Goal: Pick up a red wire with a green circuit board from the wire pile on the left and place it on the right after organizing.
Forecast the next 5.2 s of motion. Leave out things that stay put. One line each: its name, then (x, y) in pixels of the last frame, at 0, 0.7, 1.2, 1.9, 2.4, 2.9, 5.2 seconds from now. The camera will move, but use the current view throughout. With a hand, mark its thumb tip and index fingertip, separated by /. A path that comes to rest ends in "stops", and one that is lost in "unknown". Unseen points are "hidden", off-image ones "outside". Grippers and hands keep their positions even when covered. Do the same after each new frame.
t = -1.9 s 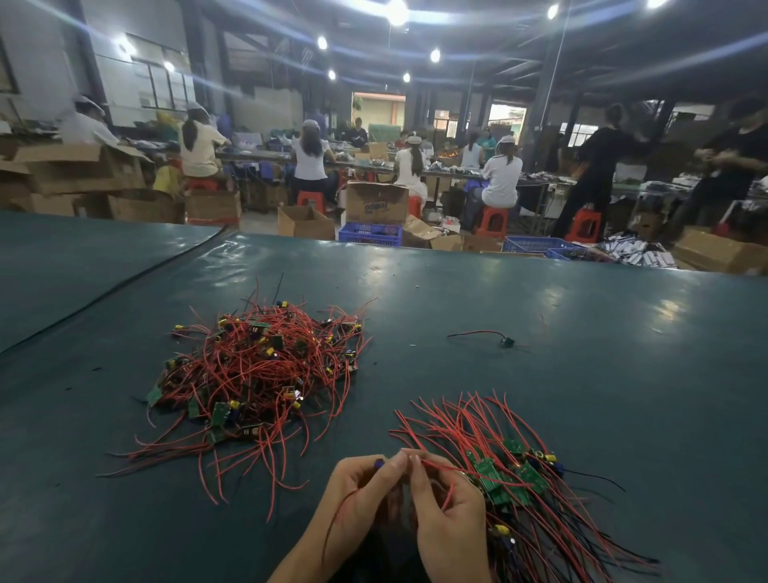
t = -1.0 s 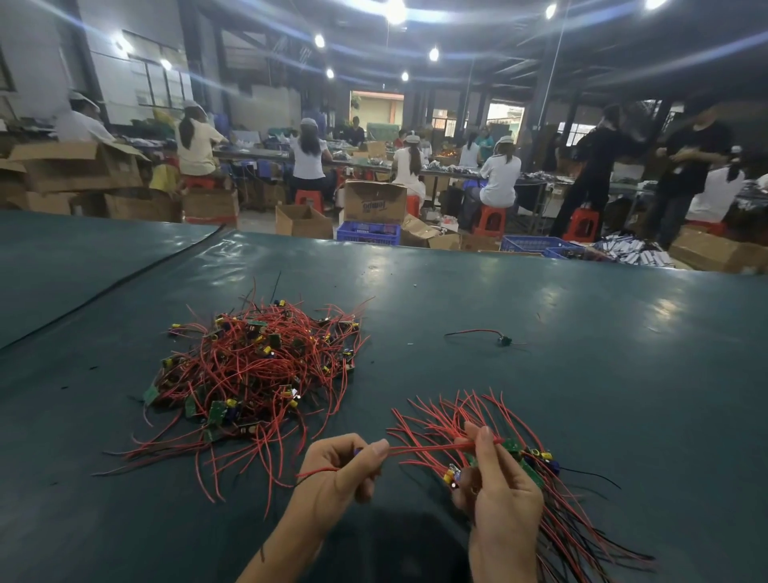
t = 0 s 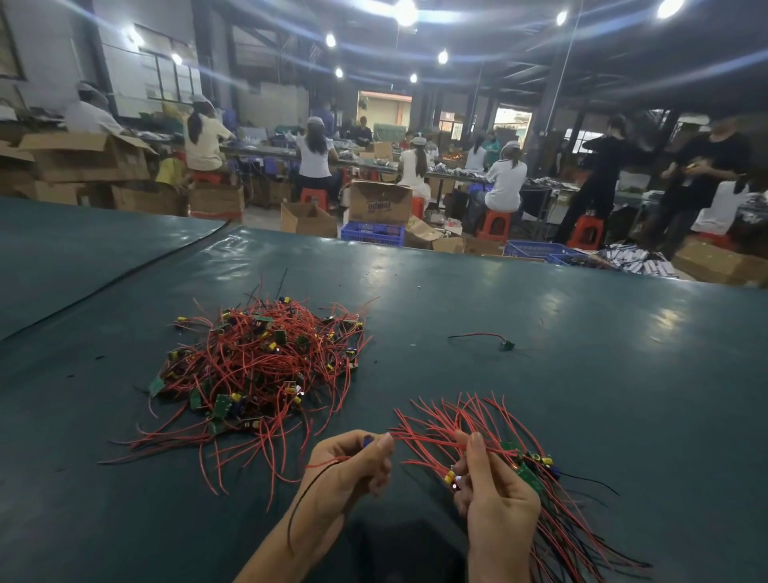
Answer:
green circuit board with red wires: (370, 445) (357, 416) (400, 486) (412, 470) (406, 474) (384, 464) (481, 478)
left hand: (406, 445)/(394, 463) (355, 418)/(370, 406) (408, 451)/(411, 434) (416, 455)/(405, 498) (419, 456)/(405, 508) (397, 447)/(384, 496) (289, 431)/(269, 396)
right hand: (474, 439)/(451, 441) (504, 445)/(453, 435) (400, 462)/(382, 480) (413, 459)/(407, 472) (429, 452)/(421, 462) (470, 439)/(457, 449) (501, 460)/(472, 464)

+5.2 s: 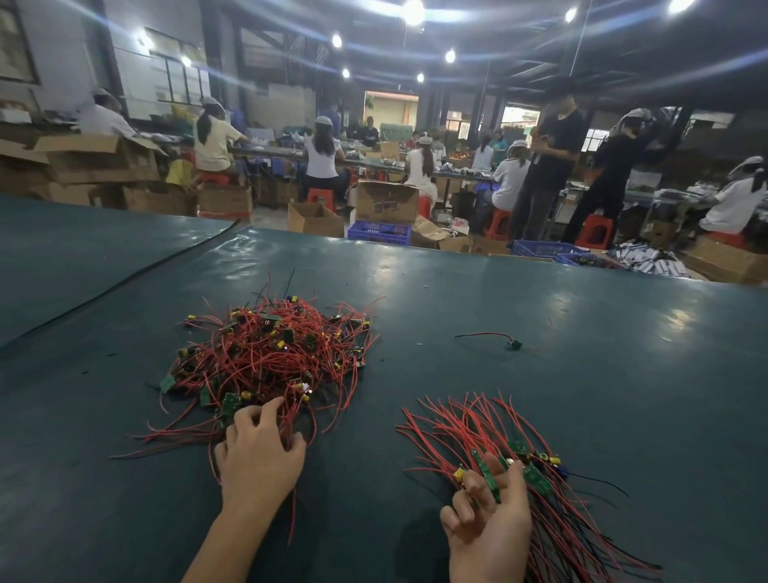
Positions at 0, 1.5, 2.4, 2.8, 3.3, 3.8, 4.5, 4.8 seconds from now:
green circuit board with red wires: (301, 391) (454, 459) (419, 473) (403, 471) (402, 483) (413, 457) (393, 453) (391, 455)
left hand: (297, 428)/(277, 394) (406, 454)/(396, 453) (401, 440)/(404, 448) (389, 431)/(386, 435) (397, 435)/(397, 437) (367, 412)/(379, 423) (420, 446)/(417, 479) (416, 450)/(414, 484)
right hand: (508, 459)/(478, 463) (428, 454)/(427, 442) (427, 458)/(431, 440) (408, 455)/(397, 474) (407, 461)/(397, 455) (444, 449)/(428, 457) (440, 445)/(421, 453) (472, 436)/(439, 443)

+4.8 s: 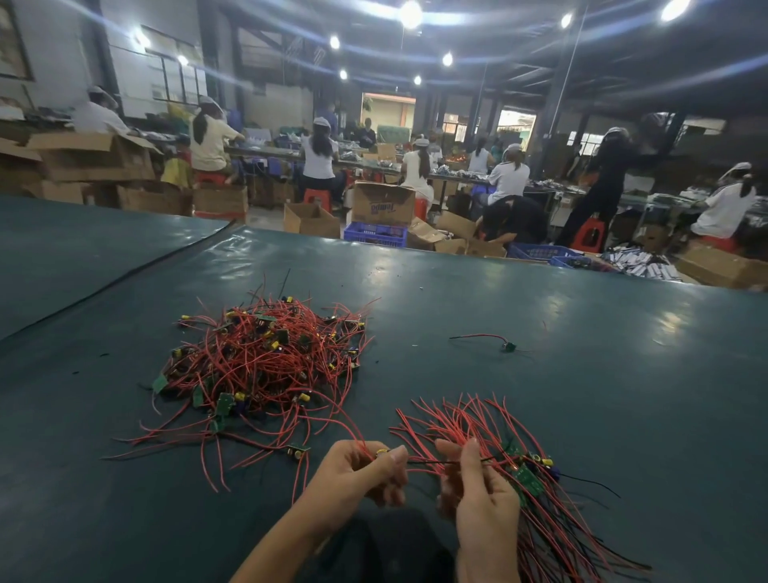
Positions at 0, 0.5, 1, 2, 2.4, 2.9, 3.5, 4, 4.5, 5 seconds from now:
green circuit board with red wires: (384, 456) (396, 469) (391, 465) (382, 469) (401, 469) (407, 460) (409, 455) (403, 447) (418, 461) (430, 463)
left hand: (409, 451)/(407, 485) (424, 467)/(420, 493) (421, 464)/(409, 494) (416, 460)/(399, 505) (399, 438)/(426, 482) (385, 428)/(400, 463) (402, 450)/(390, 456) (379, 424)/(376, 463) (409, 456)/(404, 453) (400, 455)/(409, 438)
right hand: (466, 437)/(432, 444) (418, 449)/(397, 468) (473, 441)/(452, 451) (481, 438)/(457, 445) (413, 454)/(391, 465) (419, 452)/(405, 490) (415, 457)/(397, 484) (409, 453)/(401, 448) (425, 451)/(406, 468) (431, 457)/(417, 471)

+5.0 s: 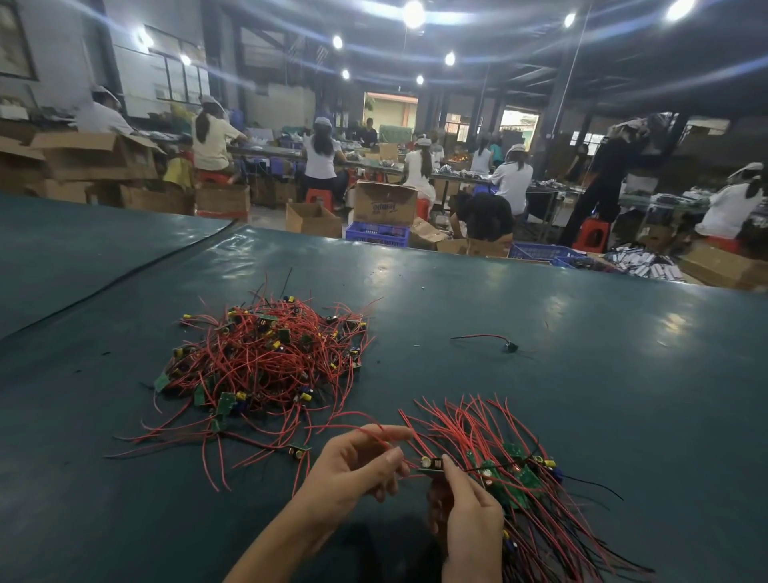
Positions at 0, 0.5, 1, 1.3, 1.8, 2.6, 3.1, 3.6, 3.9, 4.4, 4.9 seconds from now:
green circuit board with red wires: (431, 464) (423, 461) (438, 452) (431, 453) (417, 466) (430, 465) (422, 466) (445, 469) (425, 472) (439, 469) (496, 472)
left hand: (400, 456)/(410, 438) (394, 433)/(394, 463) (335, 403)/(354, 410) (374, 418)/(404, 423) (408, 441)/(413, 484) (351, 404)/(352, 458) (339, 406)/(359, 405) (361, 404)/(404, 415) (409, 436)/(393, 487) (343, 397)/(342, 460) (292, 392)/(296, 432)
right hand: (432, 458)/(418, 472) (434, 454)/(419, 498) (452, 450)/(437, 489) (441, 445)/(416, 473) (398, 453)/(388, 477) (410, 451)/(400, 481) (401, 456)/(397, 500) (420, 453)/(408, 490) (403, 456)/(392, 488) (409, 455)/(403, 500) (470, 446)/(455, 486)

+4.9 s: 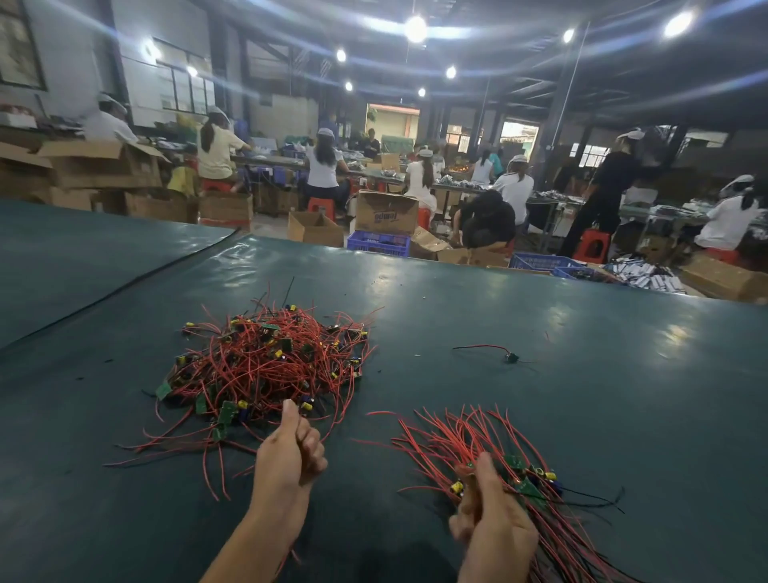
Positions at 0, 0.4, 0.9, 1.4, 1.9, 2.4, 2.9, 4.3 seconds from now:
green circuit board with red wires: (497, 483) (513, 469) (500, 466) stops
green circuit board with red wires: (227, 414) (227, 414) (227, 414) (252, 422) (273, 430) (321, 409) (384, 443) (421, 466)
green circuit board with red wires: (220, 433) (220, 433) (220, 433) (256, 433) (291, 433) (323, 434) (383, 468) (392, 449)
left hand: (293, 401)/(298, 441) (314, 407)/(323, 448) (317, 412)/(334, 447) (293, 426)/(276, 396) (283, 431)/(284, 425) (313, 424)/(320, 420) (369, 451)/(380, 441) (381, 450)/(392, 479)
right hand: (471, 457)/(455, 498) (504, 448)/(476, 486) (511, 455)/(478, 457) (511, 453)/(472, 448) (497, 454)/(471, 450) (486, 452)/(454, 454) (394, 476)/(407, 447) (404, 483)/(408, 455)

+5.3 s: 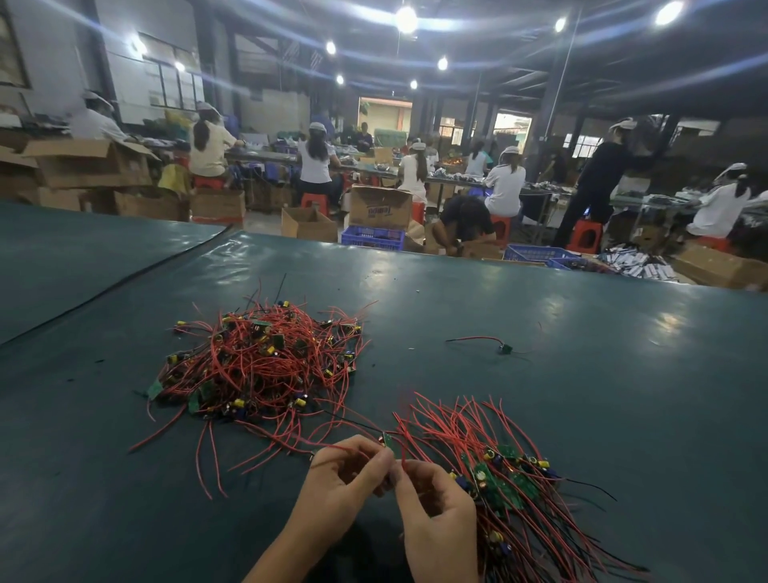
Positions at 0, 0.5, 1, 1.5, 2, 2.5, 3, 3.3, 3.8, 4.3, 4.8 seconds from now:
green circuit board with red wires: (395, 471) (402, 474) (379, 448) (402, 473) (392, 460) (395, 464) (407, 478) (406, 476) (392, 462) (365, 434) (350, 414)
left hand: (396, 453)/(394, 467) (406, 461)/(402, 485) (374, 432)/(375, 470) (405, 454)/(403, 476) (389, 442)/(389, 473) (400, 447)/(398, 478) (410, 459)/(406, 483) (410, 460)/(404, 483) (393, 443)/(391, 475) (373, 431)/(388, 436) (343, 407)/(361, 439)
right hand: (390, 469)/(391, 478) (411, 460)/(408, 469) (479, 444)/(472, 449) (406, 454)/(392, 473) (487, 440)/(472, 444) (401, 457)/(382, 465) (412, 453)/(395, 465) (429, 449)/(420, 459) (487, 442)/(473, 443) (463, 443)/(450, 447) (480, 443)/(441, 447)

